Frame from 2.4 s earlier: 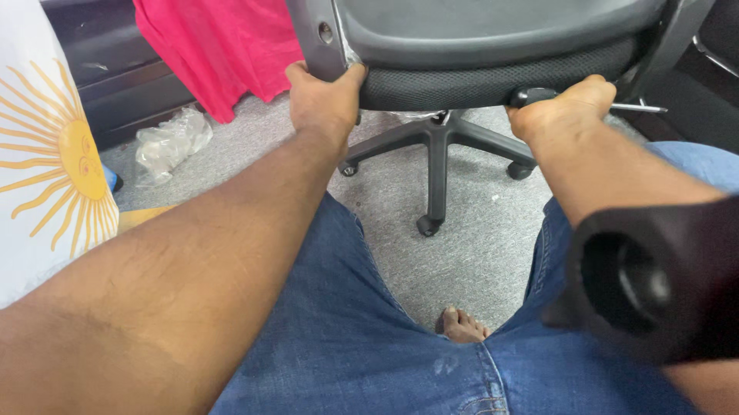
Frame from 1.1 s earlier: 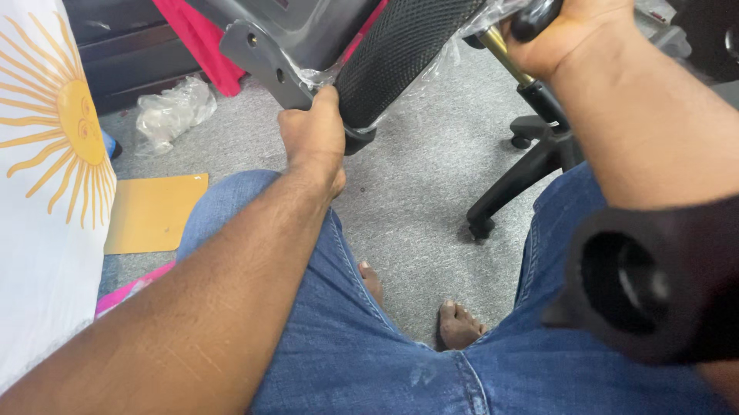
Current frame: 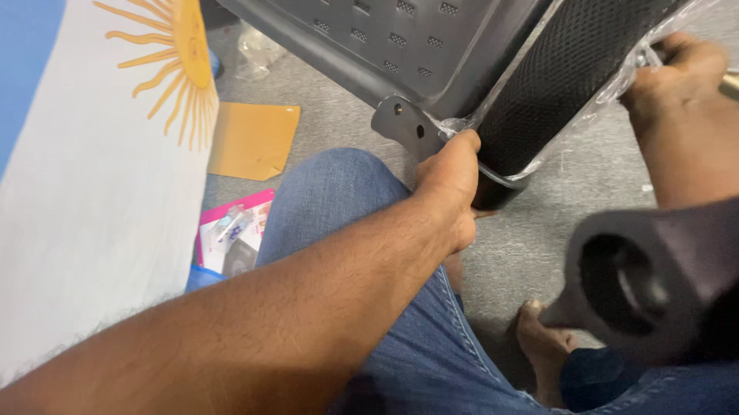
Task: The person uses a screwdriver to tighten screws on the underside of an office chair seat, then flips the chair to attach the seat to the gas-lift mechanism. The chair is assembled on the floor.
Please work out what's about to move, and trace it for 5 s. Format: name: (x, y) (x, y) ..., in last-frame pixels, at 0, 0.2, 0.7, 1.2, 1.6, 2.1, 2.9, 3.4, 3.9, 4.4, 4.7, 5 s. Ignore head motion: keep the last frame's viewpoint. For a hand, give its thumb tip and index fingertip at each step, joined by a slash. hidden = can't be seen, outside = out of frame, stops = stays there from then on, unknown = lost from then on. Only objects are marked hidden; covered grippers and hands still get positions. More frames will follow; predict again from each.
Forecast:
black office chair: (543, 75) (559, 65) (588, 66) (598, 71) (588, 86) (537, 118) (507, 106) (536, 119) (526, 123) (527, 145) (526, 141) (529, 125)
black-handled screwdriver: hidden hidden hidden hidden hidden (707, 90) (540, 154) (633, 36) (693, 10) (500, 58) (486, 56) (496, 52)
left hand: (475, 138)/(468, 159) (503, 126)/(526, 143) (558, 167)/(614, 171) (546, 168)/(608, 179) (510, 140)/(563, 150) (457, 61)/(415, 120) (431, 89)/(378, 108) (510, 89)/(480, 25) (487, 115)/(474, 56) (499, 126)/(426, 50) (496, 121)/(421, 52) (499, 120)/(420, 62)
right hand: (648, 69)/(631, 71) (653, 78)/(636, 80) (653, 79)/(638, 81) (639, 83)/(626, 84) (633, 84)/(620, 85) (632, 88)/(621, 89) (503, 151)/(504, 156) (626, 54)/(636, 62) outside (516, 96)/(501, 15) (515, 86)/(484, 20) (522, 82)/(479, 28)

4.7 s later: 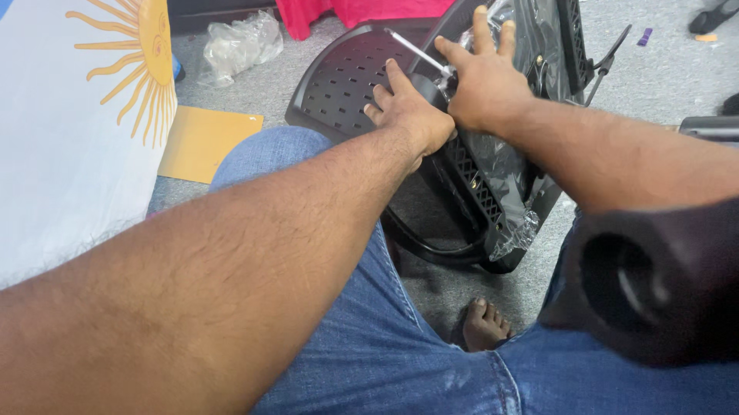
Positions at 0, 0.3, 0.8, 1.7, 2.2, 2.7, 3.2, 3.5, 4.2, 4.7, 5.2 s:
black office chair: (479, 156) (482, 140) (484, 152) (491, 118) (488, 117) (491, 114) (496, 111) (493, 114) stops
black-handled screwdriver: (445, 71) (453, 68) (445, 93) (574, 140) (568, 130) (570, 115) (578, 116) (574, 121) (577, 122) (574, 118) (571, 131)
left hand: (451, 134)/(382, 62) (454, 133)/(382, 72) (461, 130)/(384, 76) (459, 126)/(385, 69) (453, 122)/(392, 76) (451, 123)/(384, 73) (459, 109)/(379, 97) (458, 113)/(378, 94) stops
right hand: (471, 102)/(443, 37) (476, 98)/(438, 44) (466, 126)/(433, 58) (576, 163)/(567, 140) (578, 134)/(587, 131) (574, 124)/(584, 123) (578, 130)/(585, 123) (586, 128)/(584, 131) (585, 124)/(583, 132) (586, 122)/(582, 129) (580, 123)/(575, 146)

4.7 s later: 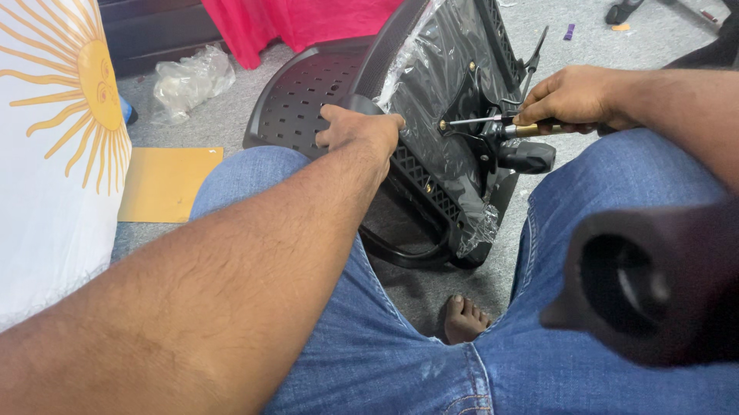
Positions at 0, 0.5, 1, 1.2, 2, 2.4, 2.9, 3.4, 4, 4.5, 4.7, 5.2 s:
right hand: (523, 120)/(522, 125) (518, 121)/(518, 141) (510, 124)/(528, 151) (501, 131)/(531, 146) (506, 134)/(530, 121) (510, 123)/(520, 137) (507, 129)/(521, 154) (510, 129)/(529, 107) (507, 124)/(527, 141) (505, 128)/(527, 104) (515, 120)/(526, 137) (509, 127)/(529, 142)

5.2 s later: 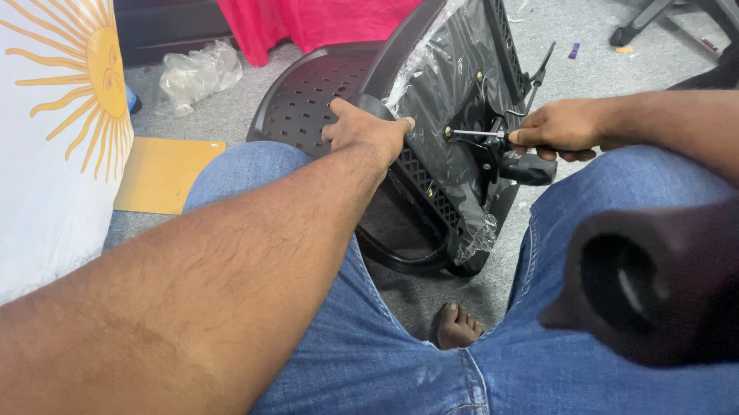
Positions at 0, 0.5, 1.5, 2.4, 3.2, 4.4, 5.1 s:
right hand: (512, 139)/(531, 154) (520, 140)/(528, 138) (502, 143)/(528, 134) (506, 143)/(526, 138) (519, 134)/(540, 153) (515, 137)/(535, 128) (511, 143)/(536, 127)

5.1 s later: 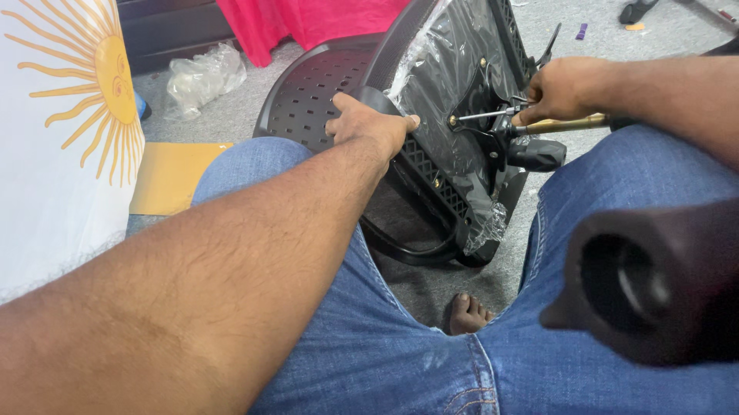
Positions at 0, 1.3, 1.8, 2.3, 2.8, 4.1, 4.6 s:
right hand: (519, 129)/(544, 111) (517, 125)/(543, 120) (522, 110)/(555, 132) (519, 117)/(553, 123) (518, 125)/(548, 121) (526, 127)/(545, 116) (525, 119)/(546, 122)

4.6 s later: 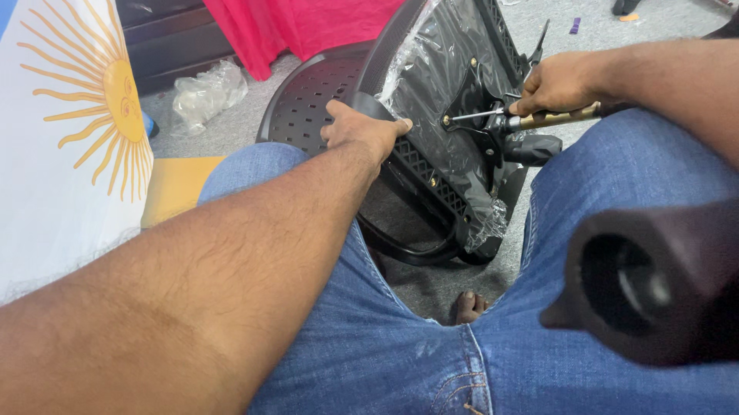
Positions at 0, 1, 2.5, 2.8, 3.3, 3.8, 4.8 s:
black-handled screwdriver: (510, 111) (505, 116) (522, 113) (540, 74) (532, 60) (543, 59) (535, 64)
left hand: (409, 126)/(338, 110) (412, 123)/(381, 157) (420, 128)/(387, 153) (421, 133)/(391, 160) (446, 157)/(401, 183) (514, 139)/(474, 126) (463, 125)/(456, 91)
right hand: (513, 116)/(535, 117) (508, 120)/(523, 118) (528, 117)/(546, 121) (546, 87)/(572, 89) (541, 72)/(562, 62) (554, 67)/(565, 54) (544, 69)/(555, 56)

